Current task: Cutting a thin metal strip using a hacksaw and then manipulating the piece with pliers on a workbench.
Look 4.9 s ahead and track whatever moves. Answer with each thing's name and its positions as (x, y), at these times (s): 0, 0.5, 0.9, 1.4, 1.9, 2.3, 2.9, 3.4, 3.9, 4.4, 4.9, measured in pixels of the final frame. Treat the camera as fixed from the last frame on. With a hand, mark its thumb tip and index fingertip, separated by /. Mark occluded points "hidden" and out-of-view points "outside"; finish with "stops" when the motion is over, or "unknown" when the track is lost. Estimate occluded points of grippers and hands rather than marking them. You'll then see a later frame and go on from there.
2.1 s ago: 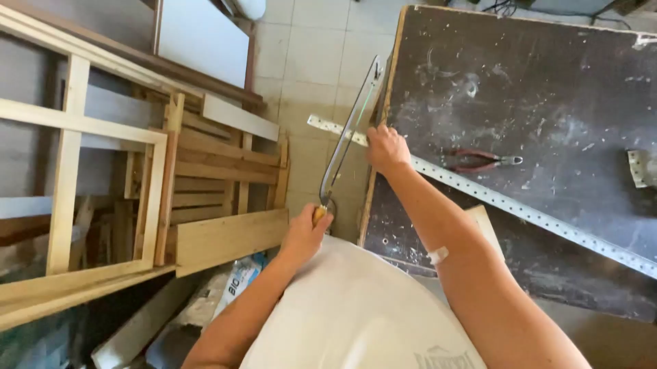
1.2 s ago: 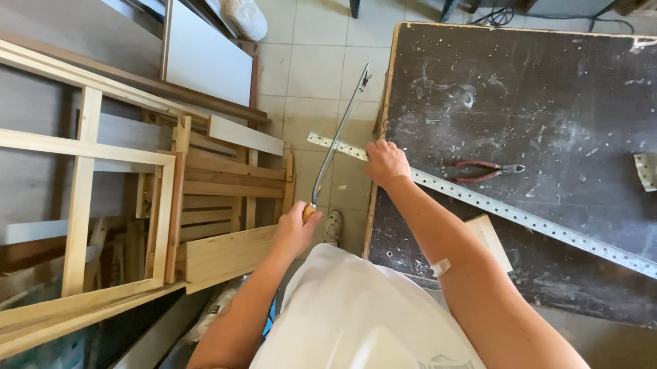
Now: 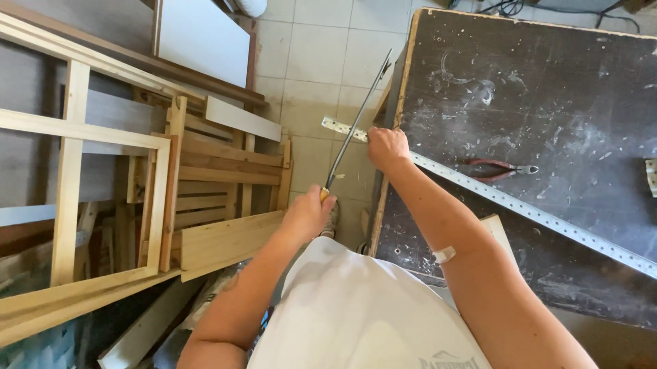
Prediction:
hacksaw with yellow handle: (355, 125) (360, 117) (366, 113) (367, 104) (360, 107) (367, 94) (371, 89) (372, 91) (369, 93) (358, 117) (357, 115)
left hand: (334, 199)/(321, 205) (341, 188)/(324, 195) (349, 180)/(331, 193) (354, 175)/(336, 184) (341, 179)/(324, 184) (348, 159)/(336, 165) (349, 158)/(334, 164) (350, 155)/(336, 161) (346, 154)/(333, 161) (335, 177)/(323, 183) (338, 179)/(326, 183)
right hand: (374, 140)/(375, 145) (371, 138)/(374, 142) (365, 133)/(369, 136) (364, 132)/(370, 133) (367, 133)/(372, 135) (371, 133)/(370, 136) (375, 134)/(371, 137) (372, 135)/(370, 138) (371, 138)/(370, 136) (366, 157)/(365, 146) (358, 156)/(369, 151)

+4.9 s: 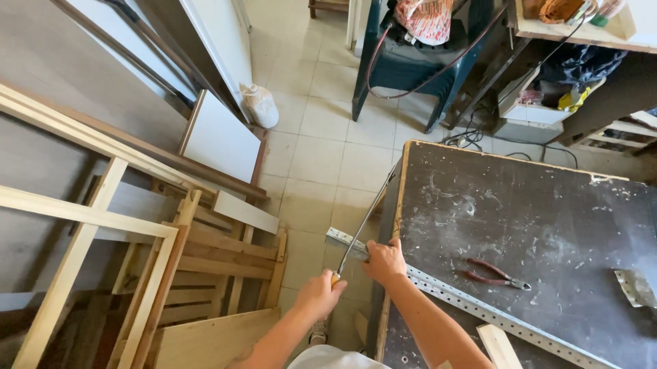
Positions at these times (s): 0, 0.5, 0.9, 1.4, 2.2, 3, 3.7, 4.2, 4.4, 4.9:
hacksaw with yellow handle: (363, 223) (367, 226) (361, 230) (355, 227) (355, 233) stops
long perforated metal strip: (491, 315) (494, 320) (488, 316) (476, 319) (473, 317) (470, 315) (470, 316) (488, 324) (481, 321) (475, 320)
left hand: (345, 282)/(332, 286) (346, 287)/(334, 284) (342, 288)/(329, 293) (338, 296)/(321, 298) (340, 303)/(324, 308) (337, 296)/(325, 303) (339, 294)/(325, 301) (339, 297)/(325, 299) (345, 305)/(327, 302) (348, 296)/(329, 301)
right hand: (363, 260)/(372, 256) (359, 266)/(374, 260) (353, 265)/(368, 258) (356, 275)/(365, 263) (363, 271)/(366, 264) (367, 267)/(367, 264) (364, 269)/(365, 263) (366, 260)/(366, 265) stops

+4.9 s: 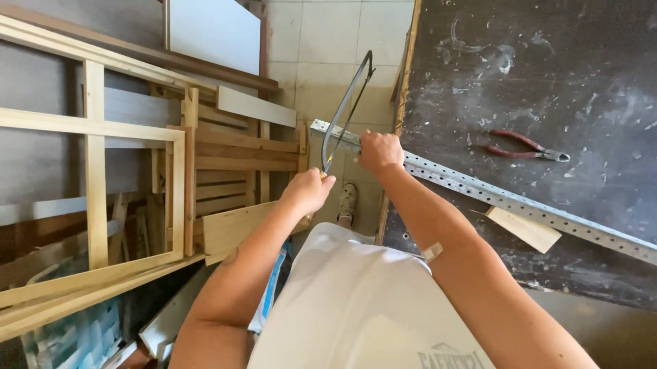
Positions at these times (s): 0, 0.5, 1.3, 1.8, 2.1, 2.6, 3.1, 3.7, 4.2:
hacksaw with yellow handle: (346, 113) (346, 114) (351, 106) (359, 96) (358, 100) (360, 97) (362, 98) (344, 81) (470, 67)
long perforated metal strip: (488, 194) (483, 191) (559, 208) (568, 209) (568, 212) (562, 211) (562, 214) (561, 211) (557, 203)
left hand: (337, 179)/(322, 185) (337, 179)/(321, 188) (333, 167)/(316, 181) (343, 156)/(326, 168) (347, 156)/(330, 170) (338, 162)/(321, 175) (347, 155)/(330, 168) (337, 148)/(321, 168) (377, 124)/(371, 106)
right hand: (366, 142)/(368, 150) (360, 151)/(368, 146) (349, 162)/(358, 149) (350, 165)/(353, 143) (350, 166)/(356, 147) (350, 162)/(356, 147) (350, 164)/(356, 145) (353, 162)/(358, 141) (389, 163)/(398, 148)

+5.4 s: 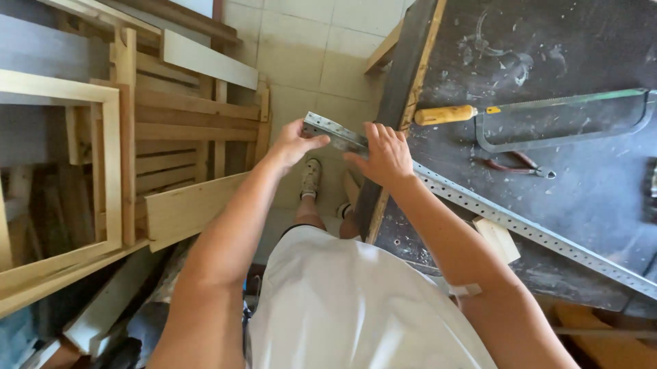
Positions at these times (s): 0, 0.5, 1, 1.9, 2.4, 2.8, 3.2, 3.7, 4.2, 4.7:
long perforated metal strip: (493, 212) (483, 211) (475, 206) (487, 209) (484, 210) stops
left hand: (335, 140)/(323, 127) (332, 136)/(314, 134) (333, 128)/(330, 124) (345, 138)/(346, 130) (334, 137)/(338, 133) (328, 138)/(327, 127) (331, 137)/(330, 130) (333, 137)/(332, 129) (337, 139)/(339, 132) (332, 146)/(326, 135)
right hand: (347, 159)/(366, 126) (343, 149)/(364, 142) (344, 150)/(363, 143) (349, 132)/(351, 128) (346, 135)/(344, 136) (343, 139)/(344, 139) (344, 139)/(344, 139) (345, 138)/(345, 142) (347, 141)/(347, 143) (342, 144)/(346, 143)

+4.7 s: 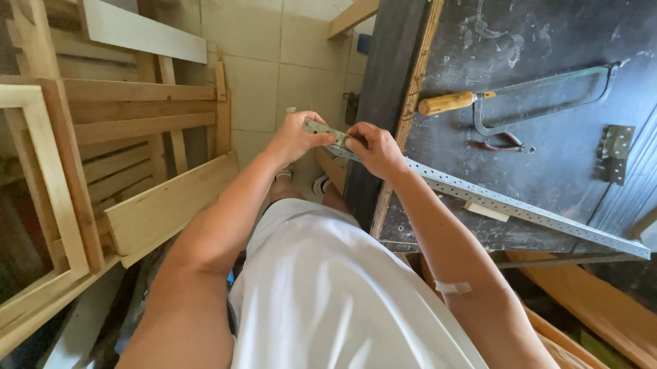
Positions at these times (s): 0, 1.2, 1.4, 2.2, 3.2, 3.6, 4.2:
short perforated metal piece: hidden hidden hidden hidden (299, 127) (356, 182) (462, 227)
left hand: (334, 143)/(324, 130) (331, 139)/(325, 135) (325, 141)/(305, 149) (336, 135)/(348, 137) (300, 128)/(299, 126) (350, 185)/(341, 157) (458, 238)/(473, 219)
right hand: (346, 142)/(349, 139) (348, 156)/(357, 144) (345, 159)/(355, 146) (345, 158)/(356, 145) (346, 166)/(358, 126) (351, 195)/(367, 162) (448, 243)/(465, 213)

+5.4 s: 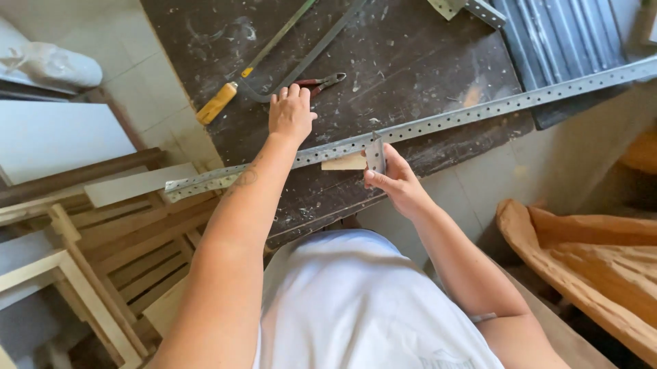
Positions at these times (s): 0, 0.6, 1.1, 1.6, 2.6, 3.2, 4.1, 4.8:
short perforated metal piece: (376, 157) (329, 199) (286, 200) (313, 176) (311, 190) (310, 189) (327, 154) (318, 158)
red-handled pliers: (315, 85) (273, 146) (166, 233) (250, 209) (251, 224) (236, 235) (237, 226) (284, 210)
left hand: (315, 115)/(305, 98) (257, 165)/(266, 169) (197, 248)/(201, 218) (267, 228)/(259, 216) (268, 234)/(257, 246) (261, 245)/(259, 244) (258, 236)/(261, 232) (293, 227)/(282, 219)
right hand: (367, 173)/(364, 155) (301, 212)/(316, 190) (274, 215)/(278, 197) (301, 188)/(310, 168) (302, 202)/(310, 185) (301, 202)/(303, 186) (339, 156)/(300, 156) (312, 167)/(305, 153)

